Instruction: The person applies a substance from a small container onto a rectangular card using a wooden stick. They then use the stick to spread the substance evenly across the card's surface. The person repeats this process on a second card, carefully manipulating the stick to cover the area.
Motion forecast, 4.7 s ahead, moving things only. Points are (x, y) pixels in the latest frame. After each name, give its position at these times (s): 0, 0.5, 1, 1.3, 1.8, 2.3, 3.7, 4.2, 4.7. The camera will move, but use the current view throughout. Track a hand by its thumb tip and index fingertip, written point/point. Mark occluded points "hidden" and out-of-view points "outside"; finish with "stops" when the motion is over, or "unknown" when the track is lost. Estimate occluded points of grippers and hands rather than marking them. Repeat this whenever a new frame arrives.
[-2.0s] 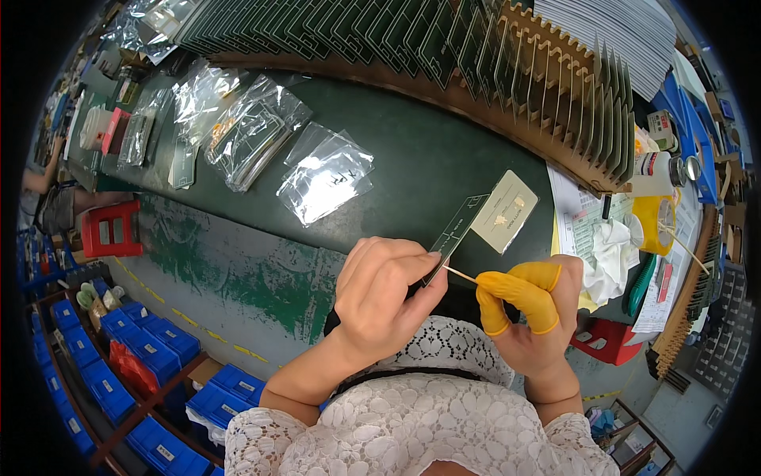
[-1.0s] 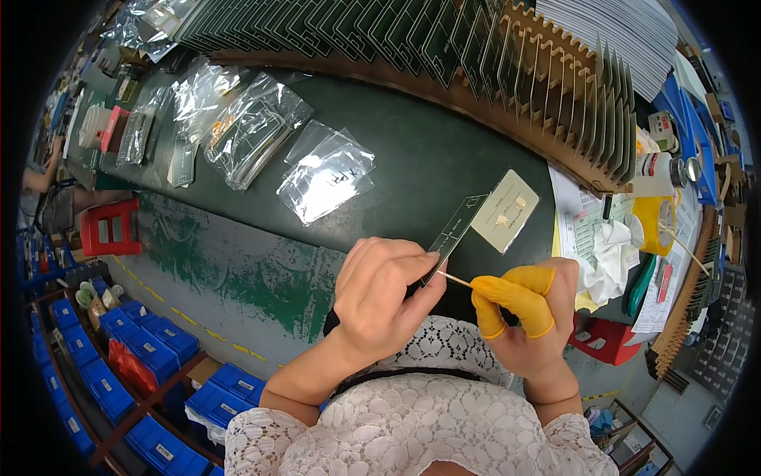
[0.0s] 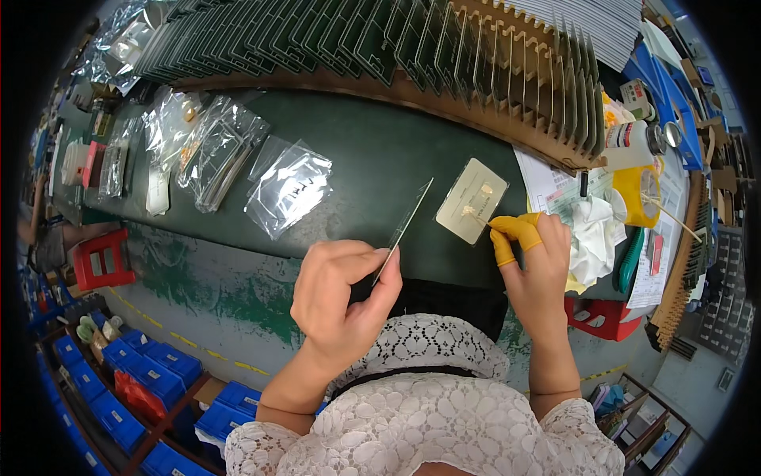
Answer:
thin wooden stick: (483, 220) (438, 285) (427, 279) (424, 278) (422, 278) (427, 272) (422, 282) stops
left hand: (391, 253)/(378, 255) (400, 261)/(389, 259) stops
right hand: (497, 241)/(503, 223) (454, 300)/(461, 283) (447, 296)/(451, 280) (445, 295)/(448, 278) (444, 294)/(447, 277) (444, 292)/(449, 274) (439, 298)/(443, 282) stops

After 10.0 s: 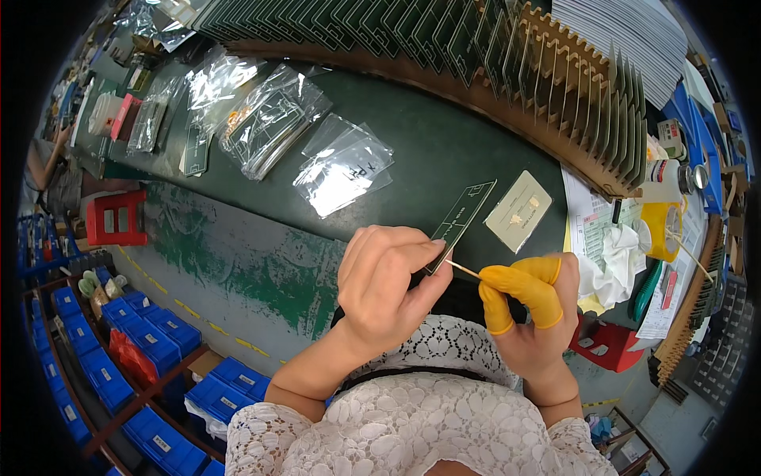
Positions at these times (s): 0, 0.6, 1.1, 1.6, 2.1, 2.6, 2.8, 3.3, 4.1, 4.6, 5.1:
dark green printed card: (458, 221) (457, 222) (457, 222) (454, 217) (423, 217) (435, 217) (440, 225) (447, 233) stops
thin wooden stick: (465, 269) (456, 278) (452, 279) (457, 284) (529, 236) (523, 230) (524, 230) (468, 293) (466, 281) stops
left hand: (441, 252)/(433, 246) (441, 251)/(432, 244) (441, 251)/(432, 244) (436, 245)/(428, 239) (417, 218)/(409, 215) (425, 228)/(415, 228) (430, 240)/(426, 238) (437, 262)/(438, 256) (436, 263)/(434, 257) stops
right hand: (477, 292)/(489, 271) (470, 298)/(482, 278) (468, 300)/(477, 280) (475, 300)/(484, 283) (536, 259)/(548, 246) (534, 252)/(543, 240) (533, 252)/(543, 238) (478, 308)/(496, 294) (476, 298)/(492, 285) stops

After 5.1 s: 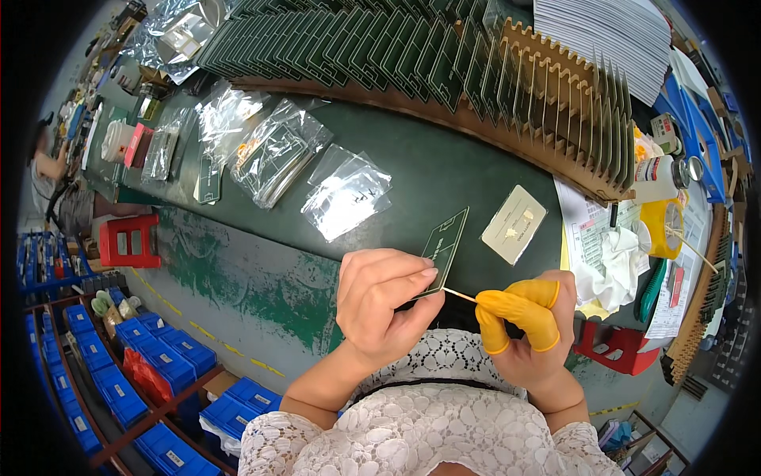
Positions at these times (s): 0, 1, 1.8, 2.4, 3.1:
dark green printed card: (441, 250) (440, 250) (428, 260) stops
thin wooden stick: (460, 295) (461, 294) (468, 287) (468, 274) (468, 279)
right hand: (474, 311)/(484, 297) (474, 310)/(482, 297) (481, 305)/(489, 290) (479, 296)/(490, 279) (479, 299)/(490, 282)

